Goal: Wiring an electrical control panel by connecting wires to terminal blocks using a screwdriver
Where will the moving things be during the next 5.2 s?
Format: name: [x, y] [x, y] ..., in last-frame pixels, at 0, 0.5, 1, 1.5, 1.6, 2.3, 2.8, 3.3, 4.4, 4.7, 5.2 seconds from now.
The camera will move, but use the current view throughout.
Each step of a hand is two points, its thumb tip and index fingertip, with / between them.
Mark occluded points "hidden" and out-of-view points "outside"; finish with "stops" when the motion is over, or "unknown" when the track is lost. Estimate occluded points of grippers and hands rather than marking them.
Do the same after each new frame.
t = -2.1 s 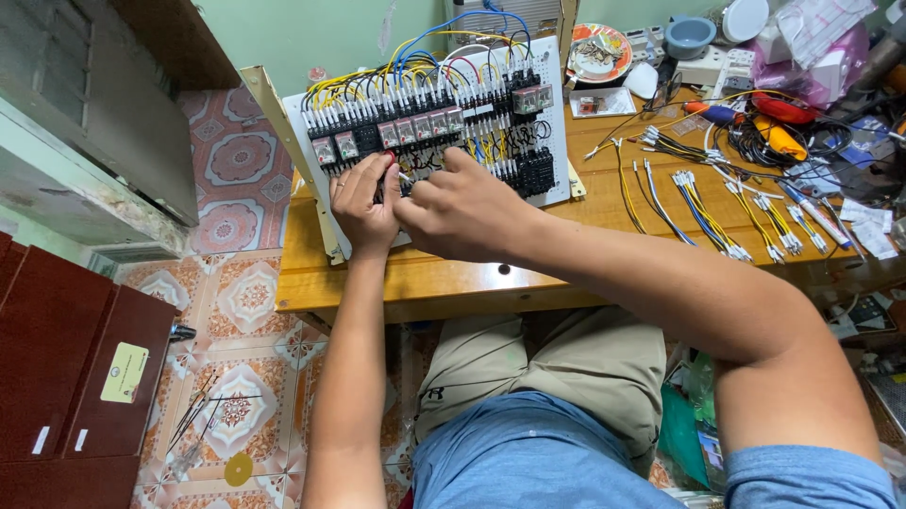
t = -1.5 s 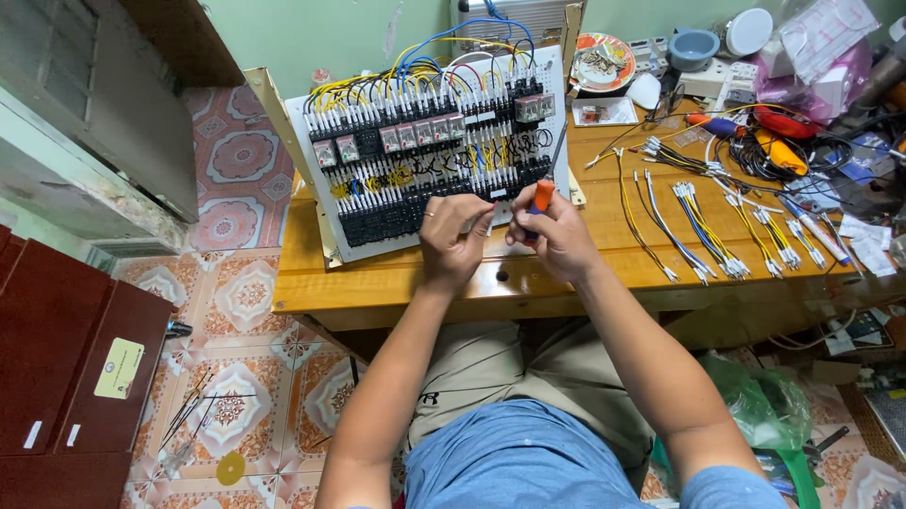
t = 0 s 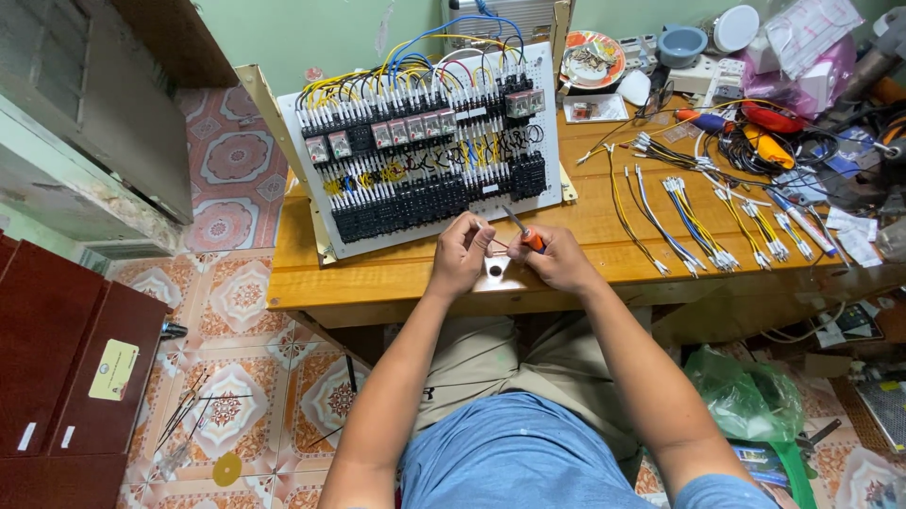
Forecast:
left hand: [493, 225]/[491, 237] [485, 224]/[488, 236] [483, 224]/[484, 233] [494, 234]/[491, 234] [494, 235]/[492, 234] [492, 233]/[487, 230] [489, 229]/[486, 227] [488, 230]/[485, 226] [499, 240]/[496, 236] stops

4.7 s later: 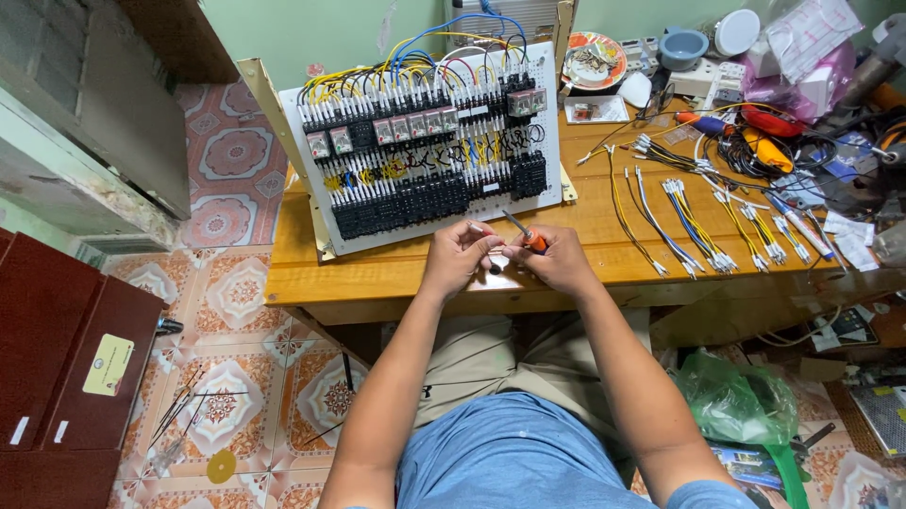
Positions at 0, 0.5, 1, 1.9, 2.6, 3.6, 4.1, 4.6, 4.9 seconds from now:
orange and blue screwdriver: [537, 242] [534, 242] [534, 242] [529, 243] [735, 139] [704, 133] [664, 132] [527, 138] [475, 138]
short red wire with white ends: [497, 249] [496, 249] [497, 247] [503, 247] hidden hidden hidden hidden [655, 146]
left hand: [500, 242]/[496, 238] [498, 236]/[496, 233] [499, 238]/[497, 235] [499, 240]/[497, 236] [504, 246]/[501, 239] [503, 244]/[500, 239] [469, 214]/[466, 205] [359, 155]/[362, 150] [366, 166]/[374, 158]
right hand: [507, 250]/[512, 249] [507, 250]/[512, 250] [507, 252]/[510, 251] [517, 250]/[519, 248] [713, 151]/[718, 151] [680, 146]/[691, 144] [679, 154]/[688, 126] [532, 143]/[550, 116] [482, 148]/[485, 128]

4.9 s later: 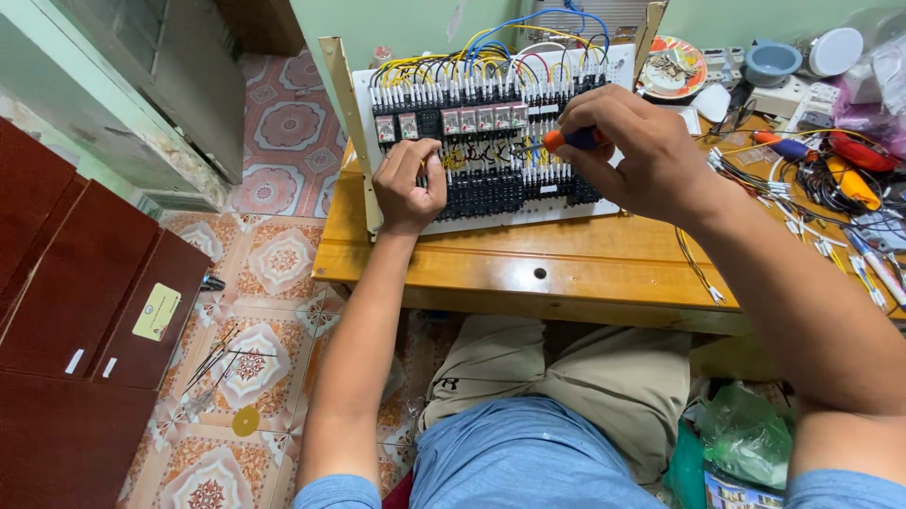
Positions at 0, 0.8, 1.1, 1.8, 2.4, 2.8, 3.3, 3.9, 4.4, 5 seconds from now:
orange and blue screwdriver: [555, 140] [459, 134] hidden hidden hidden hidden hidden hidden hidden hidden
left hand: [432, 155]/[441, 147] [456, 168]/[456, 162] [449, 172]/[439, 176] [440, 173]/[433, 178] [444, 168]/[437, 183] [444, 166]/[436, 187] [437, 168]/[433, 193] [433, 170]/[435, 188] [427, 169]/[428, 187] [436, 173]/[438, 156]
right hand: [559, 151]/[568, 131] [466, 145]/[462, 145] [442, 160]/[431, 159] [420, 173]/[413, 166] [440, 156]/[414, 145] [436, 149]/[420, 135] [432, 164]/[417, 139] [436, 166]/[419, 138] [440, 154]/[417, 137] [440, 148]/[447, 152]

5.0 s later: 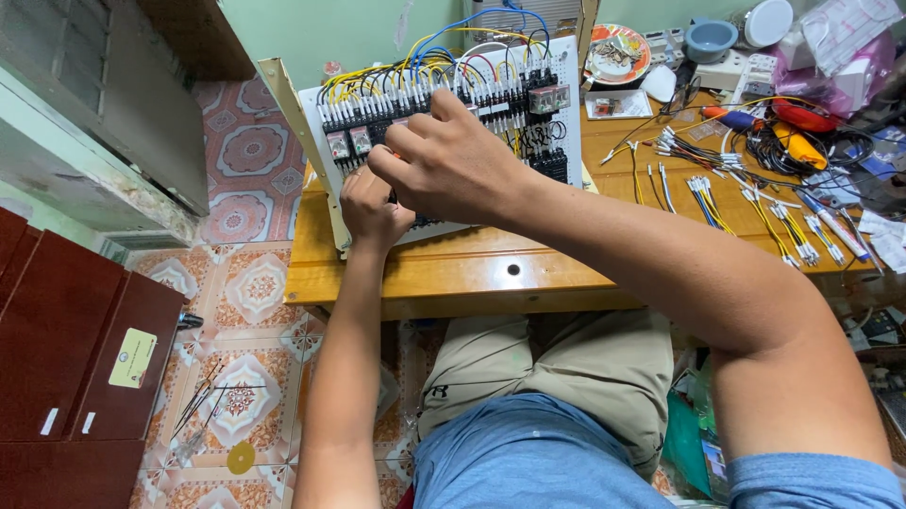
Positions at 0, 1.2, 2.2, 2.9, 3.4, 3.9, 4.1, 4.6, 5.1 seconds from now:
left hand: [399, 184]/[399, 167] [404, 166]/[409, 164] [412, 170]/[413, 163] [412, 171]/[415, 165] [401, 162]/[400, 156] stops
right hand: [396, 160]/[403, 163] [442, 197]/[448, 187] [406, 226]/[402, 216] [403, 237]/[389, 230] [402, 233]/[401, 231] [417, 218]/[393, 205] [417, 224]/[398, 215] [417, 224]/[391, 215] [414, 224]/[399, 216]

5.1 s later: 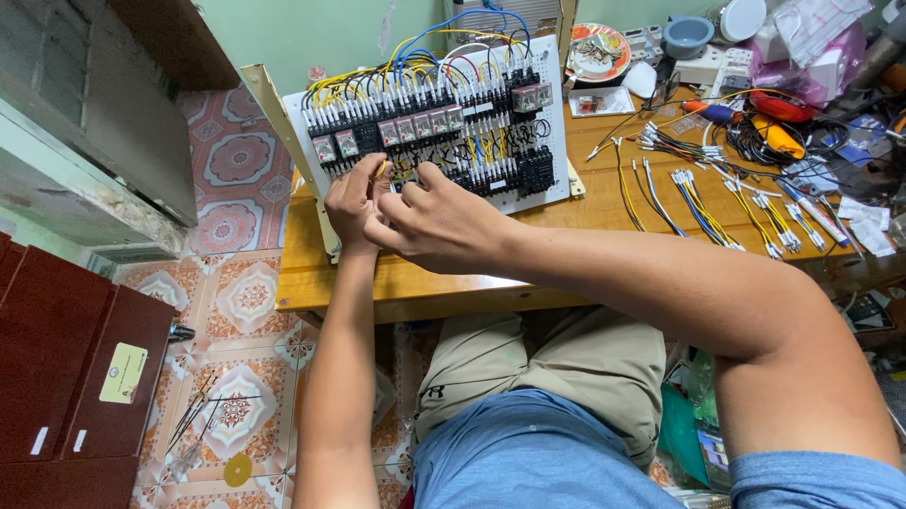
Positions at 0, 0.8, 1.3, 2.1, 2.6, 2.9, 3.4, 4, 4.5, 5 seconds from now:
orange and blue screwdriver: hidden hidden hidden [462, 187] [572, 204] [575, 217] [576, 221] [575, 222] [552, 236] [556, 243]
short yellow wire with white ends: [382, 167] [382, 168] [382, 170] [375, 171] [512, 215] [533, 236] [537, 230] [531, 220] [519, 237] [512, 244]
left hand: [388, 163]/[383, 157] [389, 164]/[384, 157] [388, 164]/[384, 157] [387, 167]/[376, 159] [515, 213]/[503, 211] [540, 227]/[541, 223] [540, 230]/[541, 217] [526, 217]/[524, 214] [529, 219]/[523, 226] [502, 218]/[505, 239]
right hand: [403, 226]/[387, 219] [401, 232]/[379, 225] [397, 232]/[387, 229] [473, 197]/[471, 183] [545, 223]/[544, 202] [543, 229]/[535, 217] [543, 235]/[539, 228] [542, 230]/[539, 224] [526, 250]/[521, 244] [526, 252]/[528, 257]

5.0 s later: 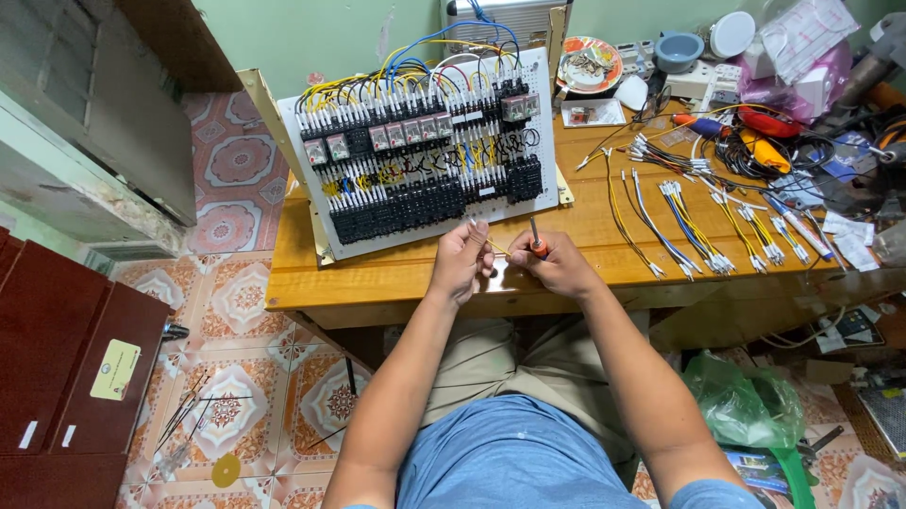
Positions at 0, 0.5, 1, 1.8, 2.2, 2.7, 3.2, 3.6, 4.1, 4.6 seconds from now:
left hand: [486, 222]/[488, 242] [479, 218]/[491, 236] [482, 222]/[485, 234] [490, 228]/[486, 232] [489, 229]/[480, 226] [487, 225]/[480, 224] [494, 228]/[489, 230] [491, 223]/[493, 232] [499, 227]/[499, 233] [495, 227]/[492, 228]
right hand: [509, 255]/[510, 260] [509, 249]/[511, 257] [512, 246]/[514, 249] [513, 244]/[512, 245] stops

